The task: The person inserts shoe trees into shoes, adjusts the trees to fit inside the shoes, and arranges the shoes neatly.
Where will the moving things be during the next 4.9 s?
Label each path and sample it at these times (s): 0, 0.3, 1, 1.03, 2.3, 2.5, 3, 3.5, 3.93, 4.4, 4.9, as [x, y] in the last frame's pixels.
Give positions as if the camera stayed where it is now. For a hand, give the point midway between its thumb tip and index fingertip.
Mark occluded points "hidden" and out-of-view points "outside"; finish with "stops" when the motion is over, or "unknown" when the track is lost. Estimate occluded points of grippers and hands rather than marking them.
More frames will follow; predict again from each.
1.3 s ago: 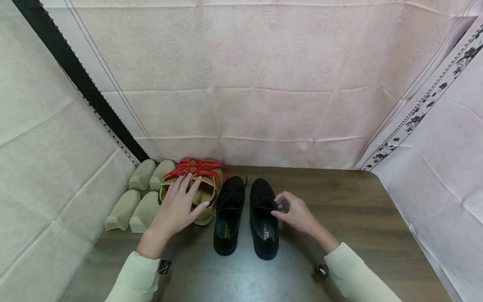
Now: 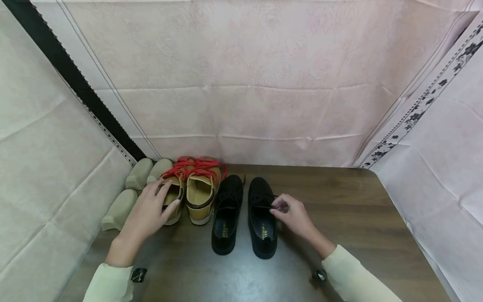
left hand: [173, 191] [164, 194] [146, 197] [146, 197] [142, 212] [141, 213] [138, 216] [139, 216] [137, 217] [135, 215] [133, 211]

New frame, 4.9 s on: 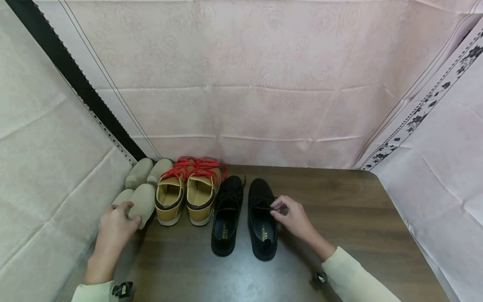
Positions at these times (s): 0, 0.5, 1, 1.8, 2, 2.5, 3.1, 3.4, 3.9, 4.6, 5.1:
beige foam shoe tree: [142, 204] [140, 199] [137, 195] [147, 184] [152, 182] [170, 180] [186, 179] [197, 180] [213, 185] [229, 196] [238, 205]
left hand: [133, 211] [130, 207] [126, 203] [137, 191] [143, 189] [160, 186] [176, 185] [186, 185] [203, 189] [218, 197] [227, 203]

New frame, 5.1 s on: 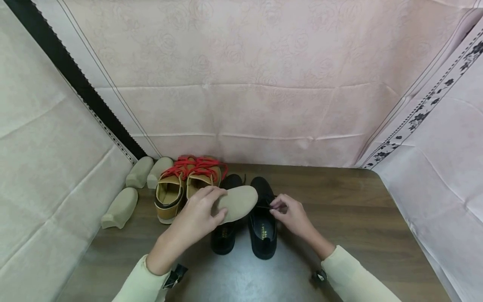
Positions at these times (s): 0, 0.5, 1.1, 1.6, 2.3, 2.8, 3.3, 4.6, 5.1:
beige foam shoe tree: [237, 204] [242, 212] [244, 222] [249, 223] [256, 224] [260, 224] [261, 225] stops
left hand: [226, 202] [231, 208] [233, 215] [240, 219] [251, 220] [259, 221] [262, 222] [263, 219] [265, 216]

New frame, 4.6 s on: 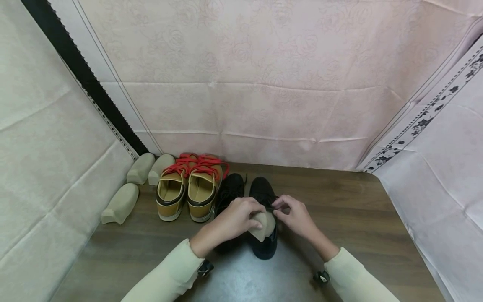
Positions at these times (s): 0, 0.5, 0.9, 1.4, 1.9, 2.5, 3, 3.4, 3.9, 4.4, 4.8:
left hand: [264, 219] [266, 216] [267, 215] [269, 215] [268, 215] [267, 214] [266, 209] stops

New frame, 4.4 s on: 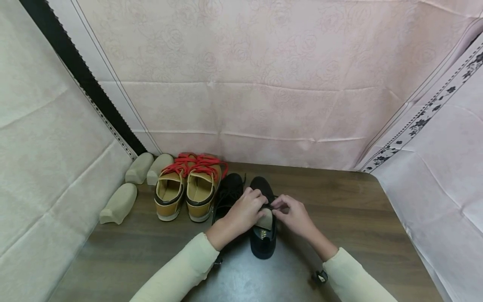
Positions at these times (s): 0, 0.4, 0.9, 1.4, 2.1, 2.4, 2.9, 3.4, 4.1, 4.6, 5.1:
left hand: [265, 209] [265, 209] [264, 208] [265, 207] [264, 207] [264, 206] [264, 203] [264, 204] [261, 204] [255, 202] [248, 204]
right hand: [270, 209] [271, 209] [271, 209] [272, 209] [272, 209] [272, 209] [272, 209] [272, 209] [269, 216] [260, 232] [258, 241]

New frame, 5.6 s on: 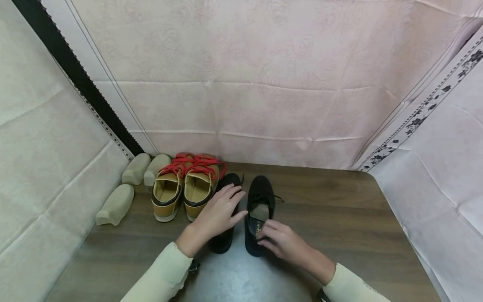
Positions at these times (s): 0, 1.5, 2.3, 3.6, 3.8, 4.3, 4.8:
beige foam shoe tree: [260, 212] [276, 210] [292, 211] [318, 207] [322, 205] [331, 203] [339, 200]
black lace-up shoe: [259, 216] [274, 214] [290, 213] [315, 210] [319, 209] [328, 207] [335, 203]
left hand: [244, 202] [252, 203] [267, 206] [280, 208] [283, 209] [293, 211] unknown
right hand: [256, 242] [278, 239] [295, 238] [322, 232] [326, 231] [333, 227] [345, 224]

